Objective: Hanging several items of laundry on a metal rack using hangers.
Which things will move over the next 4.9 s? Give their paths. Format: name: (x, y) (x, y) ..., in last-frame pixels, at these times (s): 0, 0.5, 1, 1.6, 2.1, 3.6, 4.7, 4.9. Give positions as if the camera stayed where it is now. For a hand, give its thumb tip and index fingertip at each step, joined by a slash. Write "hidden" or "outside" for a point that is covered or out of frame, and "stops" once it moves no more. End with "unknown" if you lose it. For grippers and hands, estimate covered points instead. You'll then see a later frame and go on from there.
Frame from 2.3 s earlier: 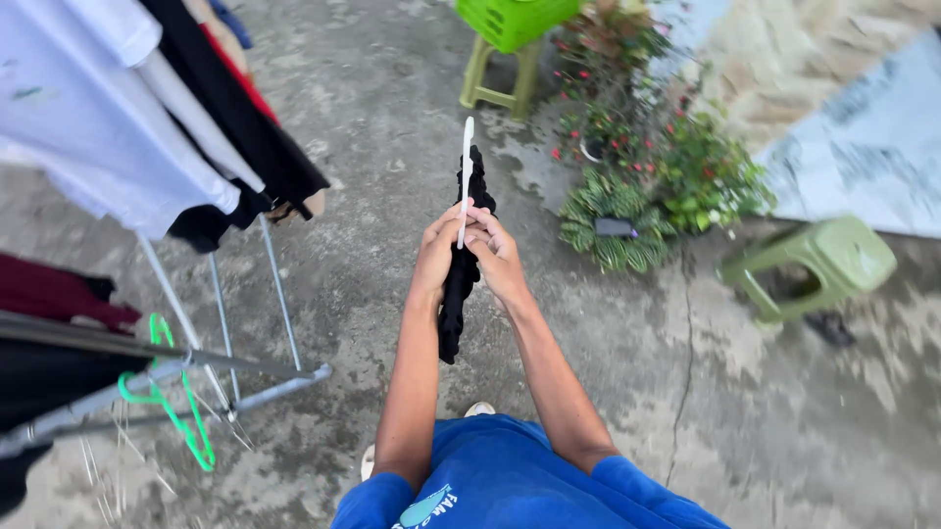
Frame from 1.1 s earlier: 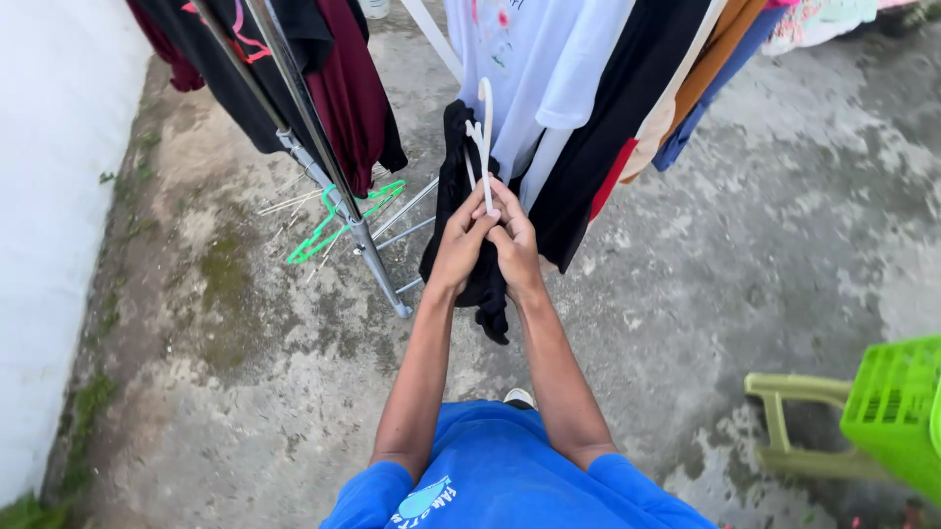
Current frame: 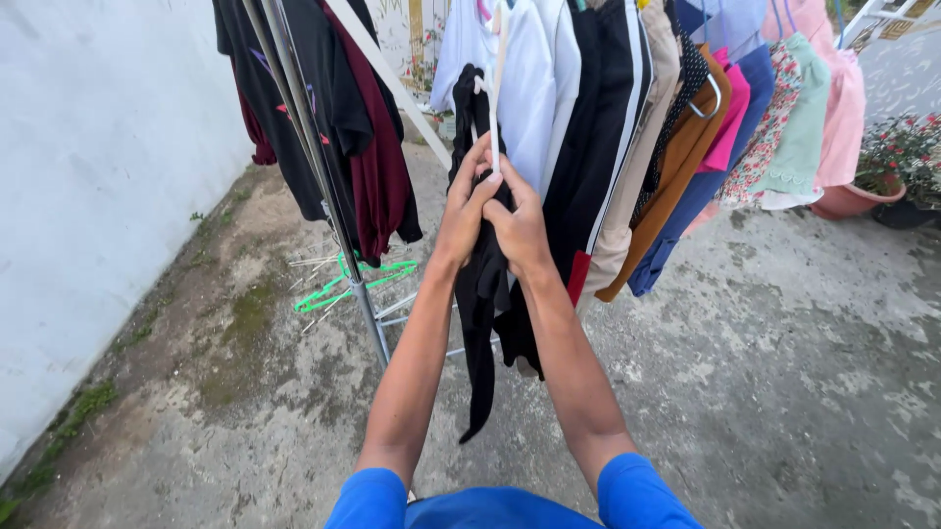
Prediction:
black top on white hanger: (479, 250) (485, 174) (482, 167) (470, 287) stops
left hand: (496, 177)/(490, 135) (501, 9)/outside outside (460, 112)/(448, 78) (365, 286)/(367, 266) outside (18, 55)/(33, 53) (67, 43)/(81, 43)
right hand: (485, 203)/(484, 153) (487, 31)/outside (496, 11)/outside (533, 125)/(541, 96) (458, 271)/(452, 268) (76, 199)/(71, 192) (100, 64)/(103, 57) (139, 56)/(143, 51)

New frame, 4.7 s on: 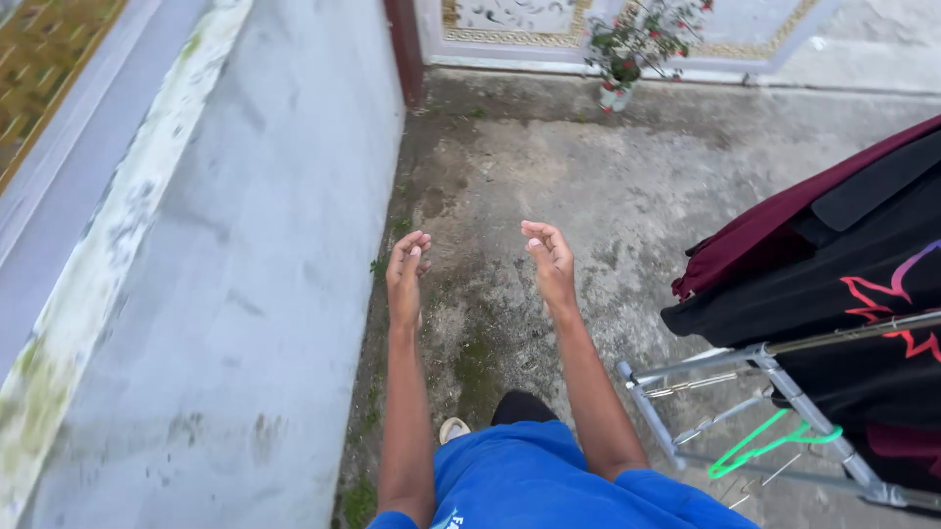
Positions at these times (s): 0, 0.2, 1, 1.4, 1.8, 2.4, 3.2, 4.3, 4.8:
black long-sleeved garment on pink hanger: (906, 340) (906, 340) (906, 340) (906, 340) (906, 340) (906, 340) outside (832, 328) (714, 299)
left hand: (417, 247)/(422, 231) (447, 195)/(455, 185) (629, 12)/(637, 12) outside (885, 65)/(897, 78) outside outside outside (927, 177)/outside
right hand: (534, 239)/(530, 223) (565, 204)/(562, 190) (711, 59)/(715, 48) (782, 39)/(791, 32) (870, 118)/(891, 118) outside outside outside (858, 135)/(888, 159)

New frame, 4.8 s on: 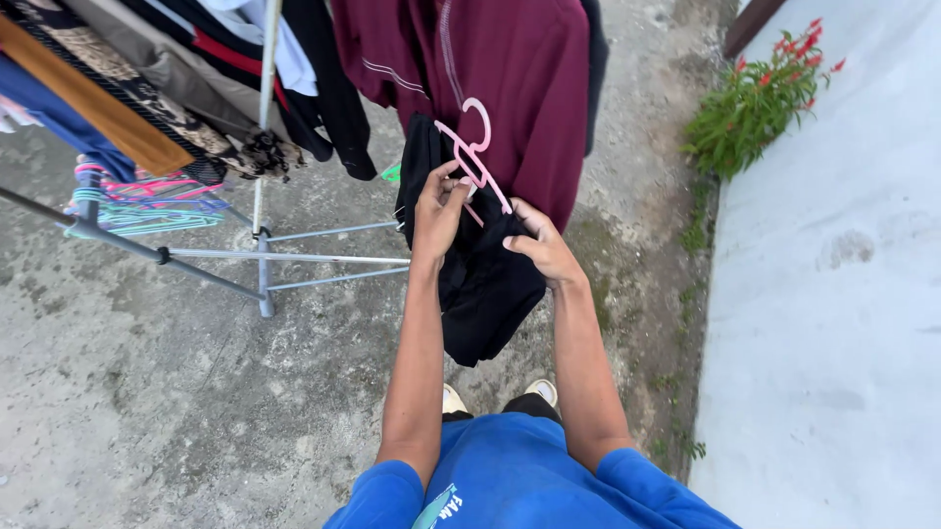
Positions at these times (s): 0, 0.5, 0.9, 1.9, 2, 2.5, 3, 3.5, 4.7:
black long-sleeved garment on pink hanger: (478, 264) (613, 304) (702, 284) (707, 97) (700, 76) outside outside outside outside
left hand: (466, 182)/(460, 163) (635, 226)/(629, 230) (744, 231)/(718, 228) (731, 26)/(726, 13) (722, 6)/outside outside outside outside outside
right hand: (506, 242)/(493, 208) (677, 292)/(672, 281) (779, 286)/(776, 257) (746, 47)/(753, 21) (736, 29)/outside outside outside outside outside

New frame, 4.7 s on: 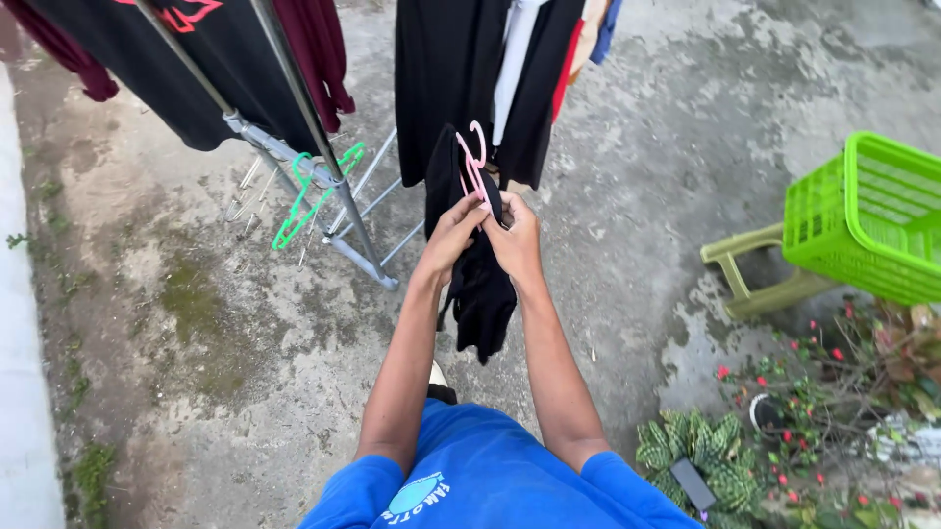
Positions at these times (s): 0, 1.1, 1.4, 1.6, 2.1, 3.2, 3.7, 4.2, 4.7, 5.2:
black long-sleeved garment on pink hanger: (473, 264) (491, 122) (510, 68) (510, 45) outside outside outside stops
left hand: (486, 205)/(489, 189) (513, 74)/(480, 37) (515, 1)/outside outside outside outside outside (363, 167)/(352, 151) (175, 310)/(164, 292) outside
right hand: (483, 208)/(485, 196) (498, 103)/(493, 56) (495, 38)/outside outside outside outside outside (446, 107)/(437, 105) (283, 193)/(271, 191) (75, 236)/(56, 226)

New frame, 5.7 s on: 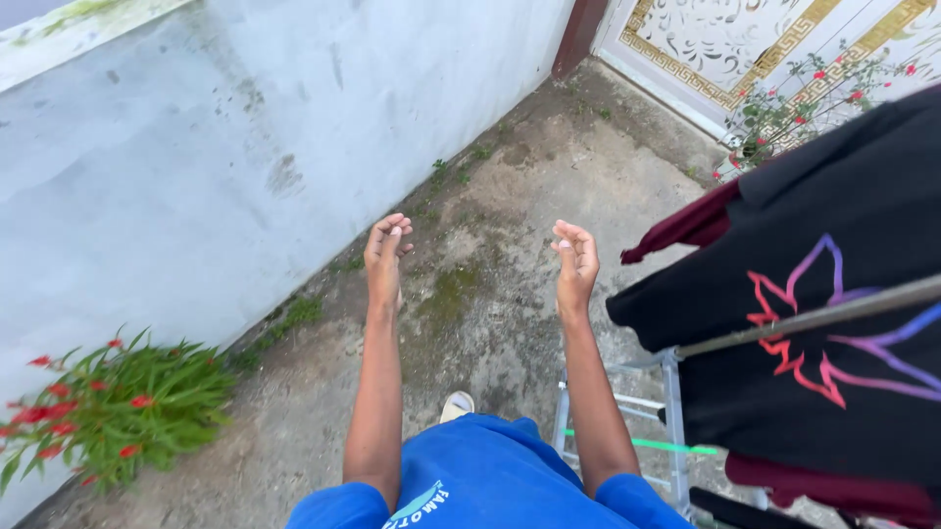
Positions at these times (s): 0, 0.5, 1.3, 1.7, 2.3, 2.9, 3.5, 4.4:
maroon jacket on neon yellow hanger: (691, 223) (691, 223) (691, 223) (691, 223) (691, 223) (691, 223) (691, 223) (914, 300)
left hand: (396, 230)/(401, 217) (449, 103)/(456, 97) outside outside (893, 73)/(899, 81) (922, 180)/(921, 192) (933, 156)/(933, 166) outside
right hand: (565, 241)/(567, 226) (571, 128)/(571, 117) (666, 44)/(671, 37) (779, 46)/(786, 40) (889, 141)/(900, 142) (854, 176)/(861, 184) (835, 95)/(843, 99) outside

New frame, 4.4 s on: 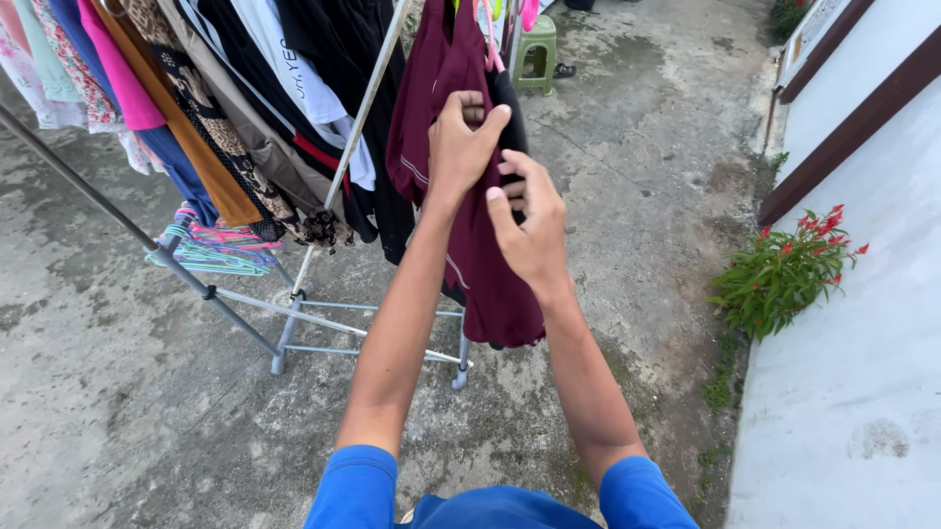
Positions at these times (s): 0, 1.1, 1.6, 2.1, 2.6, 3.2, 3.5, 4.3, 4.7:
maroon jacket on neon yellow hanger: (468, 198) (436, 273) (436, 319) (521, 411) (655, 481) (715, 427) (696, 336) (669, 202) (651, 163)
left hand: (502, 107)/(477, 98) (438, 220)/(429, 213) (470, 361)/(455, 341) (565, 460)/(557, 442) (742, 494)/(730, 468) (765, 391)/(764, 380) (749, 292)/(751, 288) (706, 135)/(708, 134) (675, 113)/(674, 114)
right hand: (494, 193)/(507, 153) (443, 245)/(444, 234) (450, 327)/(458, 314) (560, 410)/(565, 405) (736, 503)/(742, 495) (756, 394)/(768, 391) (741, 299)/(758, 289) (710, 145)/(705, 138) (675, 122)/(672, 115)

